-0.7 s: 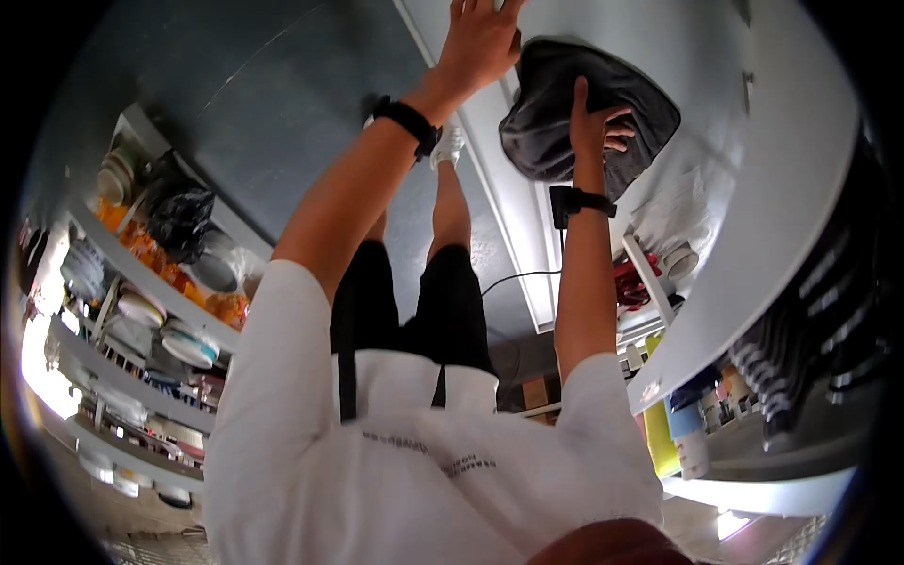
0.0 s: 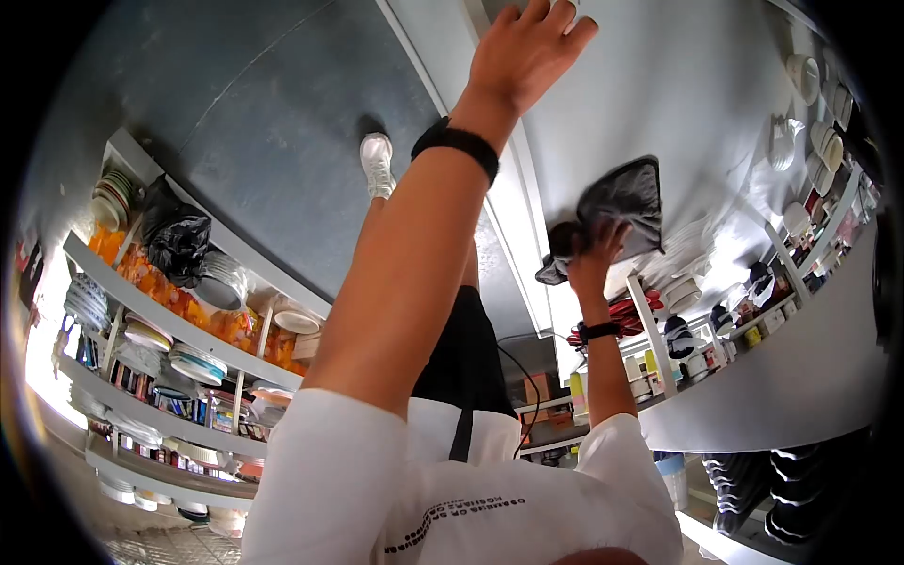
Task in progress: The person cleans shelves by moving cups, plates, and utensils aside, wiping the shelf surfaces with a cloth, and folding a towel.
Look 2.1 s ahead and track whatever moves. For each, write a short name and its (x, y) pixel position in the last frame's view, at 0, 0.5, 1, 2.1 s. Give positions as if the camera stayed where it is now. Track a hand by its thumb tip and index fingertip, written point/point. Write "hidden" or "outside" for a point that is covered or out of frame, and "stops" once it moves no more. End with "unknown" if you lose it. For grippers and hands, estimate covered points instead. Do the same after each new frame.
dark gray cloth: (610, 219) (607, 121) (640, 194) (602, 143)
translucent white plastic bag: (685, 243) (685, 243) (685, 243) (693, 196)
right hand: (573, 237)/(596, 213) (583, 121)/(590, 90) (619, 188)/(653, 177) (698, 170)/(711, 173)

